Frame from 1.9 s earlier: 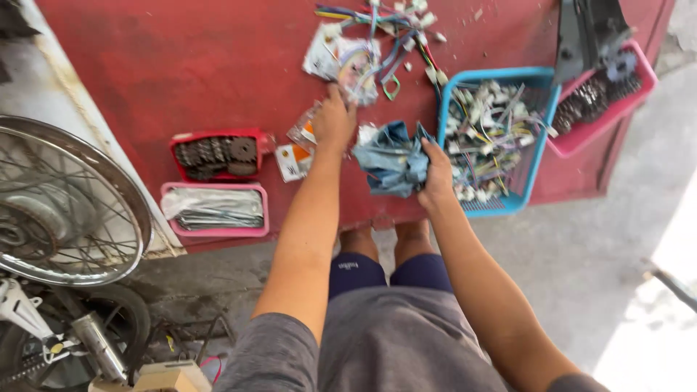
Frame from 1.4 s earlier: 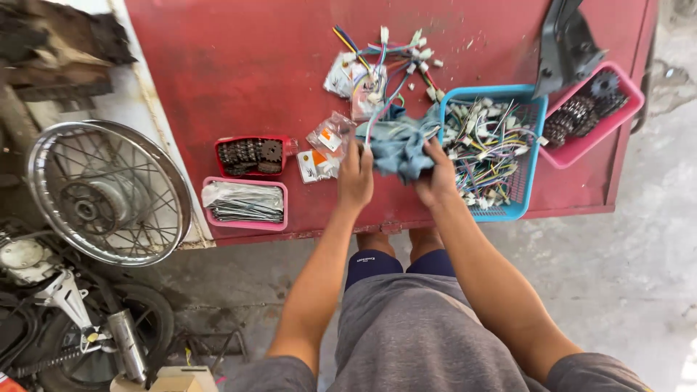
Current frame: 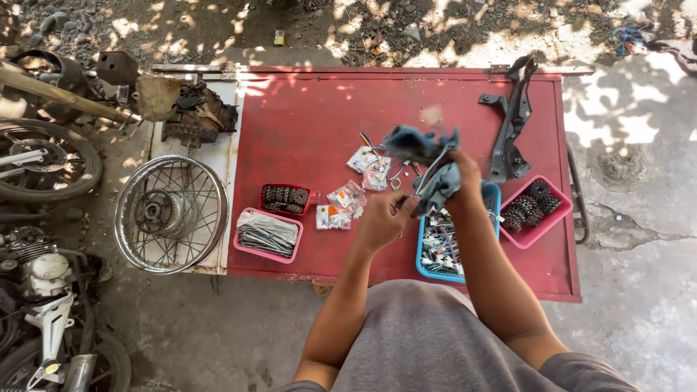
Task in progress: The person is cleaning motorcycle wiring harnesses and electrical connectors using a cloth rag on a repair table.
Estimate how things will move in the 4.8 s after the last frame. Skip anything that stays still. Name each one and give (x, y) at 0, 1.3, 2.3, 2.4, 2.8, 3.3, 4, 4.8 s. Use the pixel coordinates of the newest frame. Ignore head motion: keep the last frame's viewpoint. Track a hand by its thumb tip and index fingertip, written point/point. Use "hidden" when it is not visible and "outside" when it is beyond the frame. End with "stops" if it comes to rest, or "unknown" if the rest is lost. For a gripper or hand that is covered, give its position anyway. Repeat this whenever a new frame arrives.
blue cloth rag: (427, 166) (349, 190) (374, 194) (377, 191) (368, 187) (369, 184) (357, 183) (368, 164)
wire harness with white connectors: (429, 174) (350, 176) (368, 151) (370, 150) (362, 152) (365, 152) (333, 145) (352, 134)
left hand: (413, 198)/(413, 212) (344, 189)/(344, 194) (373, 158)/(375, 164) (364, 153)/(367, 149) (361, 148)/(363, 155) (358, 140)/(371, 144) (310, 125)/(329, 133) (363, 128)/(372, 124)
right hand: (453, 152)/(447, 156) (362, 164)/(359, 174) (375, 167)/(365, 167) (379, 166)/(370, 168) (376, 166)/(368, 174) (371, 158)/(367, 165) (352, 159)/(362, 173) (368, 147)/(364, 147)

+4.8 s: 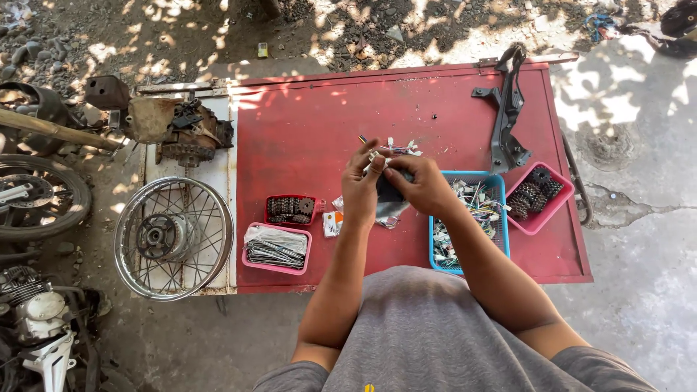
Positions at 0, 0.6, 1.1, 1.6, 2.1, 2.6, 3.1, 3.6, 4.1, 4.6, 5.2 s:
blue cloth rag: (390, 191) (385, 214) (411, 162) (396, 171) (420, 160) (419, 181) (410, 189) (409, 185) (415, 181) (398, 186) (409, 183)
wire harness with white connectors: (371, 162) (351, 178) (349, 160) (374, 162) (401, 165) (419, 171) (414, 163) (414, 165) (424, 158) (418, 166) (403, 161)
left hand: (384, 156)/(390, 150) (324, 154)/(341, 155) (343, 152)/(361, 155) (400, 179)/(407, 199) (396, 171)/(405, 189) (412, 177)/(416, 194) (404, 184)/(409, 193) (412, 172)/(416, 193) (416, 174)/(413, 176) (408, 174)/(414, 195) (412, 175)/(410, 198)
right hand: (389, 174)/(384, 173) (374, 193)/(381, 206) (439, 136)/(429, 140) (404, 165)/(400, 165) (445, 141)/(432, 152) (446, 150)/(433, 171) (413, 164)/(413, 177) (418, 162)/(405, 156) (436, 151)/(422, 163) (434, 150)/(427, 172) (422, 158)/(418, 171)

